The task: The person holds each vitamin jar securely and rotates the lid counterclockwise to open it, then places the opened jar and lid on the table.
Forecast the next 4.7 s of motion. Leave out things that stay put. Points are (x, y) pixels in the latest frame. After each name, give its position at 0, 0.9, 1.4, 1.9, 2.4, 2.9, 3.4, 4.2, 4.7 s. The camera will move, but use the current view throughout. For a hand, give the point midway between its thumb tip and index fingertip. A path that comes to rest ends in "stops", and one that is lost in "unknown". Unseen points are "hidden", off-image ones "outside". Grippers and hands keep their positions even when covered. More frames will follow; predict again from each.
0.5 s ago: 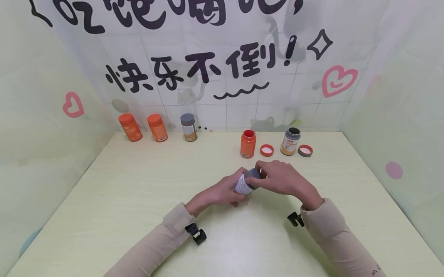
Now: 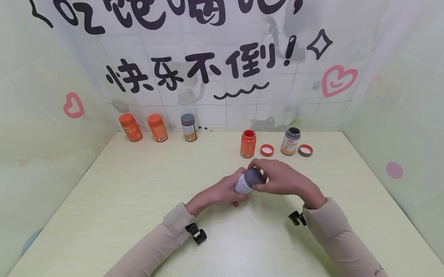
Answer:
gray vitamin jar with white label: (243, 185) (243, 184) (243, 184) (243, 184) (242, 182) (230, 168) (209, 146) (205, 143) (204, 143)
gray lid with red inner rim: (254, 177) (253, 176) (253, 174) (254, 176) (257, 171) (259, 167) (261, 166) (257, 170) (251, 170)
left hand: (244, 188) (243, 186) (244, 187) (244, 186) (243, 185) (231, 169) (208, 144) (205, 138) (204, 141)
right hand: (245, 180) (245, 180) (242, 177) (243, 180) (248, 175) (249, 171) (250, 167) (245, 171) (239, 170)

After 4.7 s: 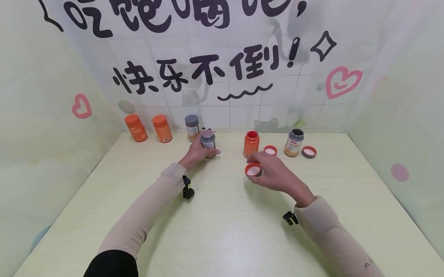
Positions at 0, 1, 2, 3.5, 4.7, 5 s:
gray lid with red inner rim: (254, 170) (226, 149) stops
orange vitamin jar: (137, 131) (137, 131) (137, 131) (141, 134) (150, 142) (170, 153)
orange jar lid: (132, 119) (132, 119) (132, 119) (134, 122) (150, 127) (172, 139)
left hand: (208, 142) (160, 144) (123, 136) (128, 121) (149, 128) (170, 139)
right hand: (243, 170) (217, 148) (222, 167) (265, 193) (264, 188) (259, 184)

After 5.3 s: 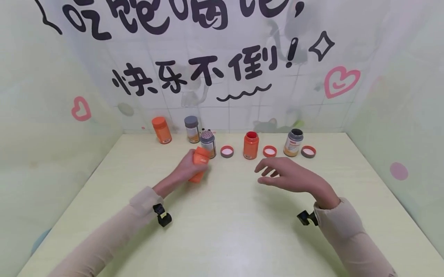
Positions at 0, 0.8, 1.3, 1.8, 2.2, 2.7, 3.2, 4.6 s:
orange vitamin jar: (198, 168) (240, 184) (245, 187) stops
orange jar lid: (202, 154) (249, 169) (254, 172) stops
left hand: (199, 158) (246, 176) (249, 182) (248, 186) stops
right hand: (251, 178) (245, 165) (244, 173) (248, 177) (247, 177) stops

